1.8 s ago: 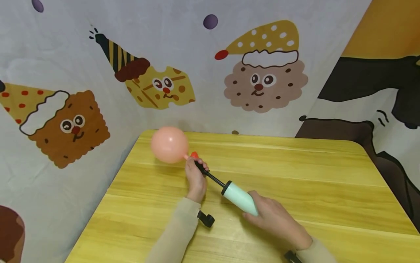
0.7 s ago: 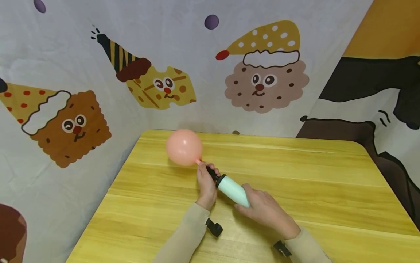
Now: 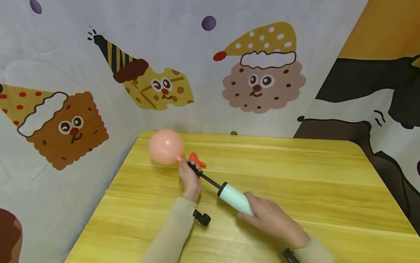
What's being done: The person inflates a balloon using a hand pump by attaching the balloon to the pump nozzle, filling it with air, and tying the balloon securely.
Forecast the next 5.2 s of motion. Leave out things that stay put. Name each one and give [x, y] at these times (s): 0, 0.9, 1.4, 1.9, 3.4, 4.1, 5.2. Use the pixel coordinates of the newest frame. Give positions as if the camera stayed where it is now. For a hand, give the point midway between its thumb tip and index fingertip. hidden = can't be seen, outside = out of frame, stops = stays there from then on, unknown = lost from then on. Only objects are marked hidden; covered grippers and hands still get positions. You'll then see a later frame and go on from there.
pink balloon: [166, 147] [177, 144] [160, 148] [173, 151] [170, 150] [206, 135] [230, 144]
mint green hand pump: [233, 197] [229, 191] [240, 196] [229, 189] [265, 180] [323, 176] [331, 190]
left hand: [187, 160] [194, 160] [183, 160] [197, 164] [188, 161] [216, 163] [232, 174]
right hand: [241, 207] [237, 202] [248, 205] [237, 200] [273, 188] [332, 187] [292, 180]

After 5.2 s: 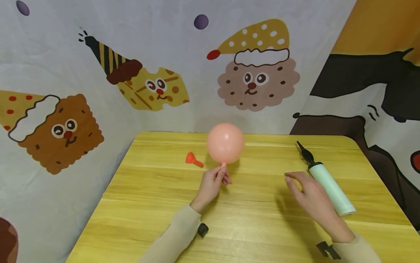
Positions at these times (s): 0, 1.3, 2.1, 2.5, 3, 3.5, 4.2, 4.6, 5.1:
pink balloon: [226, 143] [248, 142] [254, 139] [237, 144] [212, 163] [204, 174] [211, 173] [210, 178] [207, 169]
left hand: [229, 173] [242, 182] [244, 192] [242, 184] [245, 178] [229, 183] [234, 187] [238, 188] [235, 179]
right hand: [288, 177] [237, 165] [245, 160] [241, 171] [237, 188] [239, 192] [241, 195] [240, 188] [252, 182]

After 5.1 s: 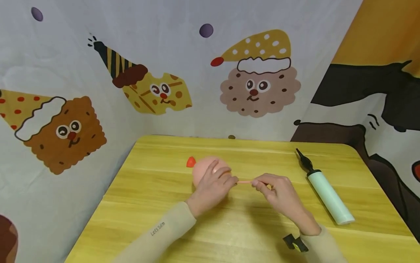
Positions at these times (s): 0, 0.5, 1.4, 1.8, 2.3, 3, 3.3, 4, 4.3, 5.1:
pink balloon: [209, 172] [215, 178] [207, 159] [213, 172] [227, 203] [230, 199] [226, 196] [220, 172] [221, 174] [226, 191]
left hand: [236, 183] [241, 188] [225, 171] [231, 172] [234, 179] [232, 159] [235, 169] [240, 176] [239, 174] [240, 179]
right hand: [253, 186] [240, 195] [273, 186] [281, 161] [265, 157] [244, 184] [242, 190] [237, 188] [238, 186] [246, 179]

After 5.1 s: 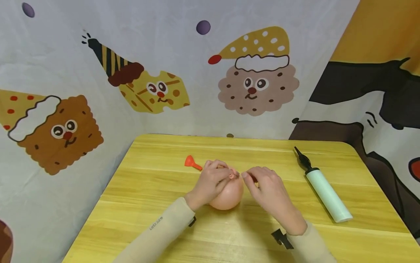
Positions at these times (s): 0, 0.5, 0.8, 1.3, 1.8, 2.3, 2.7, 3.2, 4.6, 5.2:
pink balloon: [224, 190] [228, 209] [225, 211] [226, 214] [228, 213] [227, 213] [230, 202] [228, 203] [223, 212] [223, 212]
left hand: [238, 178] [238, 180] [237, 183] [237, 186] [239, 185] [240, 183] [241, 172] [237, 169] [233, 176] [237, 178]
right hand: [244, 178] [236, 177] [236, 181] [237, 185] [239, 184] [243, 185] [244, 177] [243, 177] [237, 177] [238, 180]

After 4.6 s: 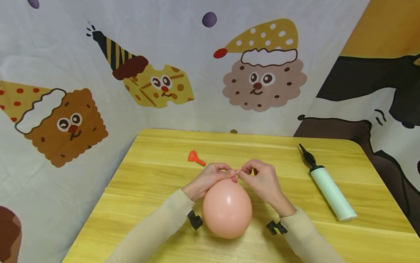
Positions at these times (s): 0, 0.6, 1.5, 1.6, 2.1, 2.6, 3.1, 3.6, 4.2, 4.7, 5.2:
pink balloon: [227, 209] [227, 206] [230, 193] [232, 191] [238, 178] [255, 149] [261, 140] [235, 138] stops
red balloon: [195, 158] [195, 158] [195, 158] [195, 158] [195, 158] [195, 158] [195, 158] [198, 159] [203, 163] [197, 161] [195, 162]
left hand: [237, 173] [241, 175] [237, 161] [237, 160] [229, 151] [215, 158] [194, 157] [200, 161] [203, 165] [199, 165] [198, 161]
right hand: [241, 174] [242, 177] [241, 175] [241, 172] [248, 175] [259, 149] [257, 143] [272, 150] [297, 161] [306, 167] [323, 176]

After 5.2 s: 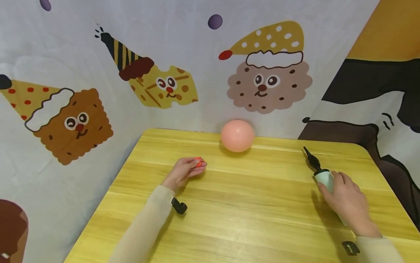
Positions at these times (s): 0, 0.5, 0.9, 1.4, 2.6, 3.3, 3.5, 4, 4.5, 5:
mint green hand pump: [331, 190] [331, 190] [331, 189] [308, 191] [263, 208] [259, 205] [258, 204] [256, 204] [254, 201] [254, 199]
red balloon: [199, 162] [205, 162] [207, 162] [210, 162] [218, 162] [221, 162] [221, 162] [218, 160] [217, 155] [214, 157]
left hand: [202, 161] [207, 160] [210, 160] [211, 160] [221, 160] [228, 163] [228, 163] [224, 159] stops
right hand: [328, 179] [331, 186] [333, 189] [308, 185] [261, 209] [257, 203] [256, 202] [253, 201] [252, 199] [252, 197]

